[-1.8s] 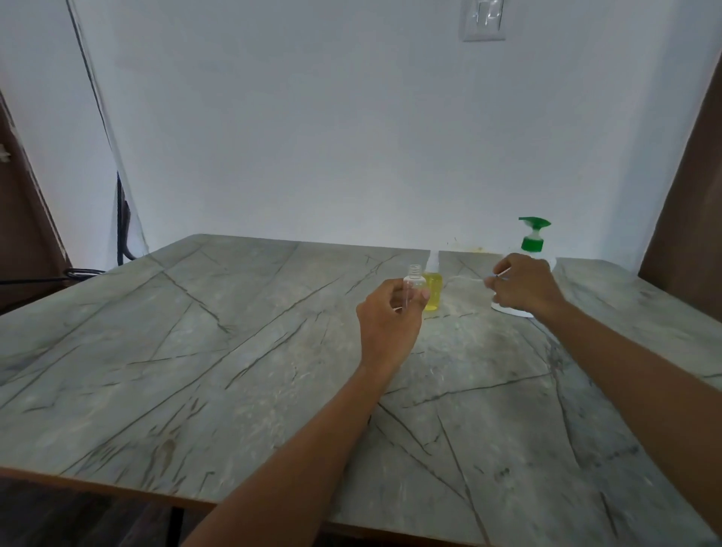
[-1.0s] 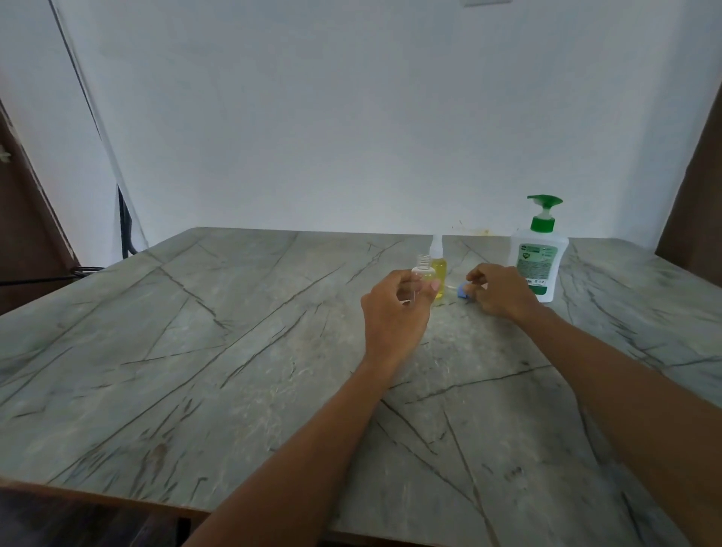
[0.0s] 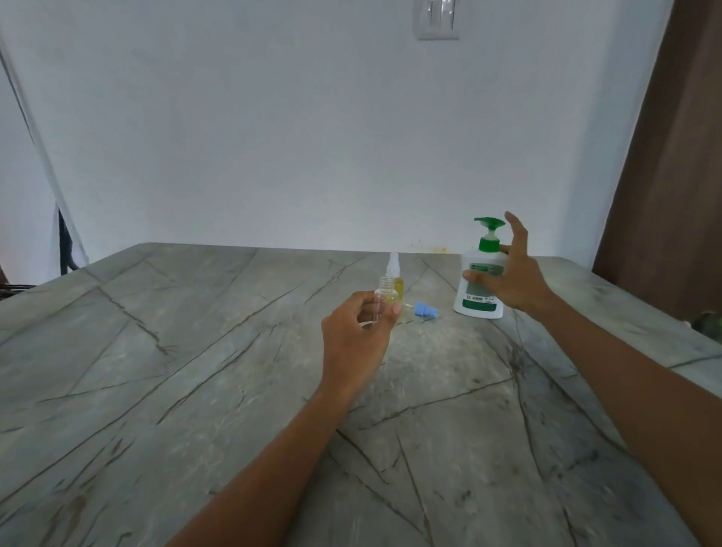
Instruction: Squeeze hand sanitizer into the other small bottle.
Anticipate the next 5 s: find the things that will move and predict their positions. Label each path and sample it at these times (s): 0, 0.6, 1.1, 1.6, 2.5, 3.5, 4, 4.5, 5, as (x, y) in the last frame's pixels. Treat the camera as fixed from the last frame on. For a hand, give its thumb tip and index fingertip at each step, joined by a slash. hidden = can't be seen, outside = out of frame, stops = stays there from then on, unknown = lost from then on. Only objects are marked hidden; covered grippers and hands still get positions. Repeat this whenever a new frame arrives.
small clear plastic bottle: (384, 303) (385, 301) (385, 300) (359, 304) (355, 311) stops
white sanitizer bottle with green pump: (483, 279) (493, 309) (475, 329) (461, 323) (439, 333) stops
left hand: (396, 300)/(385, 294) (400, 300)/(390, 292) (404, 301)/(395, 287) (378, 310)/(370, 296) (376, 307)/(370, 292) (378, 303)/(374, 284) stops
right hand: (467, 275)/(505, 216) (469, 294)/(493, 225) (440, 318)/(449, 239) (419, 320)/(414, 250) (394, 334)/(385, 267) (399, 336)/(391, 268) (403, 343)/(396, 273) (397, 343)/(390, 267) (397, 343)/(389, 261)

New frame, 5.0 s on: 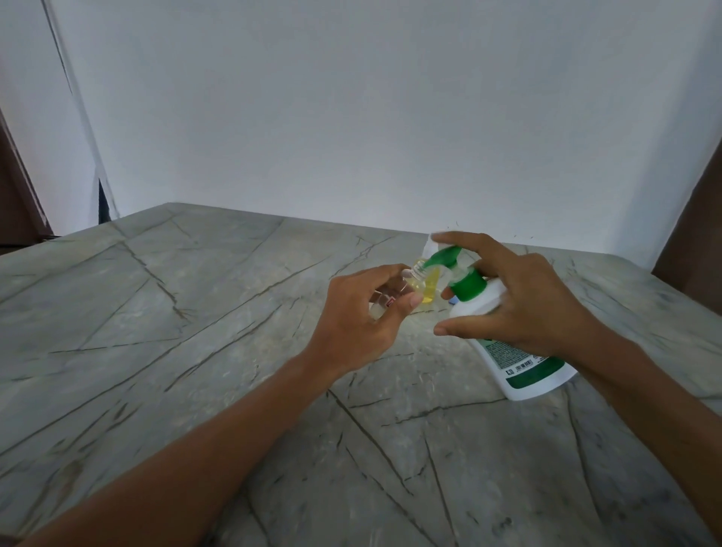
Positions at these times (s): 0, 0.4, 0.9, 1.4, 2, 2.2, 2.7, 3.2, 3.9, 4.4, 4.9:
right hand: (437, 333)/(435, 236) (442, 334)/(442, 249) (434, 328)/(432, 236) (436, 330)/(437, 253) (433, 324)/(438, 257) (428, 329)/(429, 242) (431, 325)/(434, 256) (431, 325)/(435, 256) (436, 326)/(438, 254) (428, 338)/(428, 239) (435, 338)/(434, 255)

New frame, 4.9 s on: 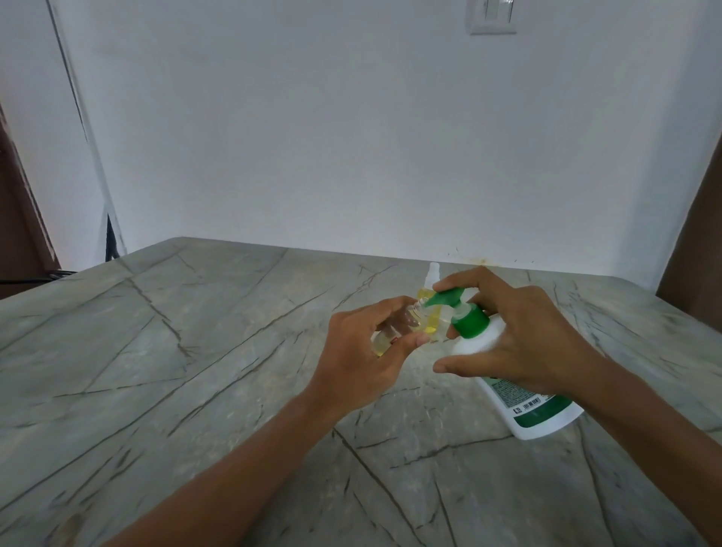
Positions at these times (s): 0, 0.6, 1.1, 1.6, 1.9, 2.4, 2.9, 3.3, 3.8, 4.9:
right hand: (439, 375)/(435, 291) (441, 371)/(441, 298) (437, 368)/(433, 288) (435, 365)/(433, 285) (436, 372)/(434, 283) (436, 367)/(432, 280) (447, 371)/(447, 300) (434, 359)/(431, 276) (440, 367)/(438, 291) (441, 375)/(437, 285)

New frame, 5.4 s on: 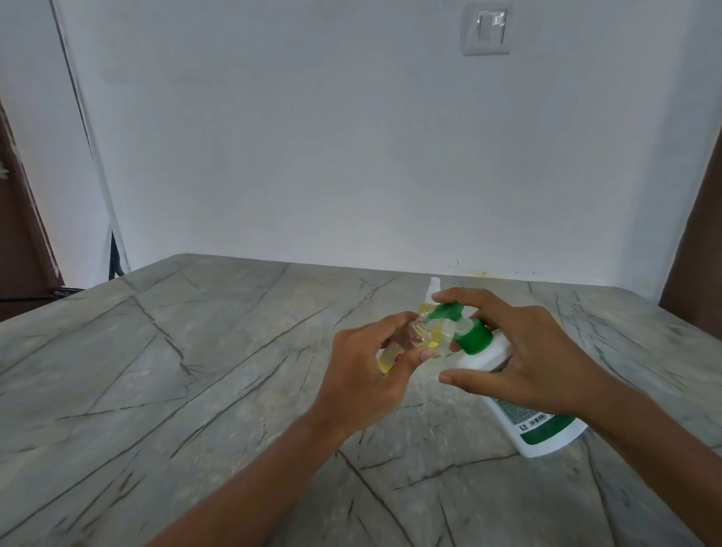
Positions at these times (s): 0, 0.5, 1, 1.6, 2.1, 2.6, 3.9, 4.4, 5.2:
right hand: (439, 383)/(432, 295) (445, 393)/(441, 310) (442, 392)/(437, 303) (439, 386)/(431, 297) (445, 387)/(440, 307) (441, 378)/(437, 297) (438, 376)/(436, 303) (441, 373)/(441, 308) (439, 379)/(442, 309)

